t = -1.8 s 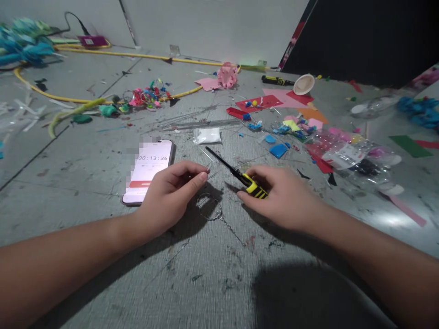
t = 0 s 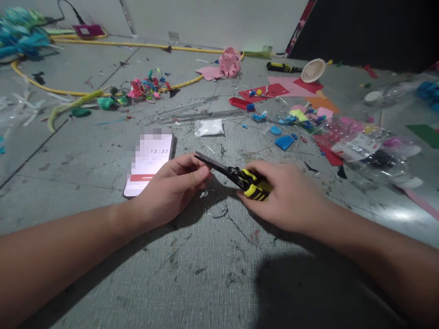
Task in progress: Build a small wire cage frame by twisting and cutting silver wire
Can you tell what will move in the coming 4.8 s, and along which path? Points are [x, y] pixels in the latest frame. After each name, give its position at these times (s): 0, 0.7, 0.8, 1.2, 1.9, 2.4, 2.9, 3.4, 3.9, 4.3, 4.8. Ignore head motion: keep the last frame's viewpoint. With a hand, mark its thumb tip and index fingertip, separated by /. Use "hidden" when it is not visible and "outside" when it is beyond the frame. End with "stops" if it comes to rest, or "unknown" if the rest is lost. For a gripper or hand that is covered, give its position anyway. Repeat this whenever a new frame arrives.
left hand: [216, 170]/[208, 171] [220, 194]/[212, 189] [221, 195]/[213, 192] [222, 193]/[214, 192] [216, 190]/[205, 189] [214, 191]/[208, 194] [214, 187]/[205, 193] [216, 187]/[207, 193] [215, 188]/[205, 191] stops
right hand: [243, 195]/[247, 186] [250, 194]/[237, 173] [249, 195]/[237, 174] [250, 195]/[237, 172] [261, 190]/[242, 168] [257, 190]/[244, 170] [257, 192]/[244, 173] [256, 192]/[243, 175] [256, 190]/[245, 172] stops

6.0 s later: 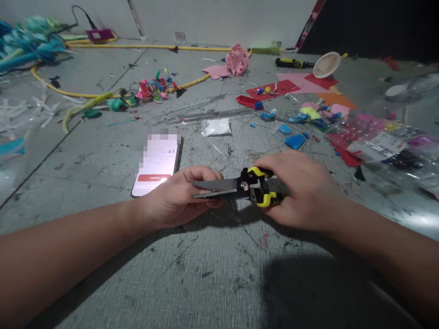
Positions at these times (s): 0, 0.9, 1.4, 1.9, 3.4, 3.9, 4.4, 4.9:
yellow and black snips: [259, 187] [263, 170] [262, 161] [267, 158] stops
left hand: [220, 192]/[214, 196] [226, 182]/[217, 180] [225, 181]/[219, 176] [218, 165]/[213, 167] [219, 170]/[217, 174] [225, 171]/[225, 178] [219, 172]/[219, 178] [219, 182]/[221, 187]
right hand: [258, 192]/[252, 174] [249, 182]/[253, 155] [244, 169]/[260, 151] [219, 172]/[223, 187] [238, 182]/[232, 186] [232, 192]/[228, 193] [237, 180]/[234, 187] [236, 184]/[233, 195]

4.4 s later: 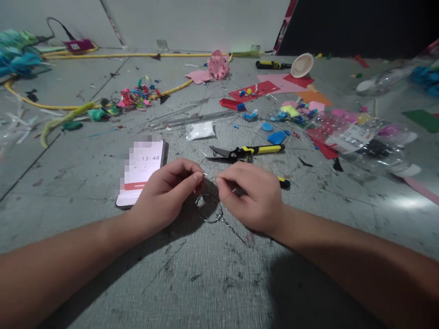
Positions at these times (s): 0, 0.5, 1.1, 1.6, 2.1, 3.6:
left hand: [202, 174]/[203, 180] [203, 184]/[205, 189] [205, 182]/[207, 186] [207, 186]/[206, 192] [207, 181]/[208, 186] [211, 180]/[206, 183]
right hand: [218, 181]/[216, 188] [217, 185]/[216, 196] [215, 183]/[215, 194] [213, 186]/[213, 192] [209, 184]/[208, 186] [210, 184]/[214, 190]

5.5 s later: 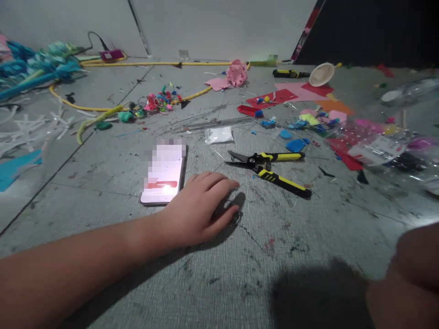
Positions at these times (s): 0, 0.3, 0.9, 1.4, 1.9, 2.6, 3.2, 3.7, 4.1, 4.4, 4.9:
silver wire cage frame with twisted handle: [235, 218] [235, 218] [235, 218] [234, 215] [235, 212] [230, 195] [233, 200] [232, 200] [233, 199] [233, 198] [229, 199]
short silver wire piece: hidden hidden hidden hidden [249, 172] [250, 181] [242, 194] [240, 194] [242, 196] [241, 198] [239, 199]
left hand: [235, 207]/[239, 189] [235, 208]/[238, 191] [233, 205]/[230, 200] [231, 201]/[230, 200] [233, 219]/[231, 205] [239, 206]/[232, 186] [239, 213]/[235, 194] [239, 210]/[236, 194] [243, 212]/[236, 194] [242, 210]/[240, 190] [241, 210]/[241, 192]

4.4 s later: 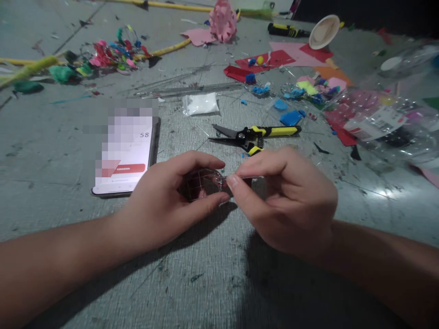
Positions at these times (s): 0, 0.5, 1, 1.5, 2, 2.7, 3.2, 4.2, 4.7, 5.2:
silver wire cage frame with twisted handle: [214, 183] [212, 184] [211, 185] [213, 186] [214, 187] [214, 187] [214, 186] [212, 174] [213, 183] [211, 178]
short silver wire piece: [226, 182] [223, 183] [226, 185] [224, 186] [214, 187] [219, 188] [215, 186] hidden hidden hidden
left hand: [228, 196]/[225, 171] [227, 196]/[227, 174] [228, 200]/[229, 177] [224, 200]/[224, 181] [223, 198]/[224, 180] [223, 197]/[224, 184] [223, 196]/[223, 185] [221, 186]/[224, 168] [227, 210]/[221, 180] [221, 178]/[219, 165]
right hand: [233, 179]/[245, 188] [233, 185]/[239, 196] [235, 193]/[246, 202] [237, 199]/[242, 218] [235, 200]/[243, 215] [236, 196]/[242, 208] [233, 193]/[240, 207] [225, 174]/[223, 178] [223, 192]/[220, 188] [217, 197]/[225, 147]

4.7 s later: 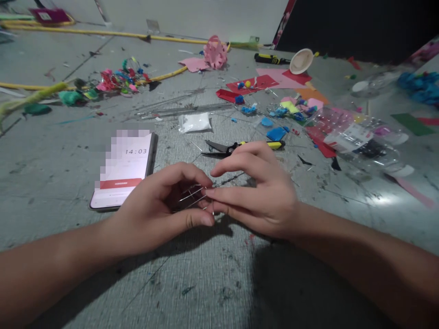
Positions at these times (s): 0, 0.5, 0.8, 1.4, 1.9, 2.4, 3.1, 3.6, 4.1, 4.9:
silver wire cage frame with twisted handle: [204, 196] [202, 191] [204, 191] [206, 193] [204, 190] [205, 194] [203, 204] [201, 194] [199, 188] [203, 191]
left hand: [216, 220]/[210, 193] [211, 190]/[209, 179] [210, 191]/[209, 183] [208, 189]/[208, 192] [208, 193]/[209, 177] [209, 196]/[205, 191] [212, 210]/[211, 204] [212, 198]/[205, 196] [213, 192]/[206, 187] [216, 194]/[211, 198]
right hand: [212, 204]/[210, 200] [207, 208]/[212, 164] [237, 160]/[228, 147] [209, 181]/[214, 182] [212, 180]/[225, 182] [209, 195]/[223, 190] [209, 216]/[219, 209] [210, 203]/[221, 201] [214, 185]/[219, 189] [213, 185]/[219, 183]

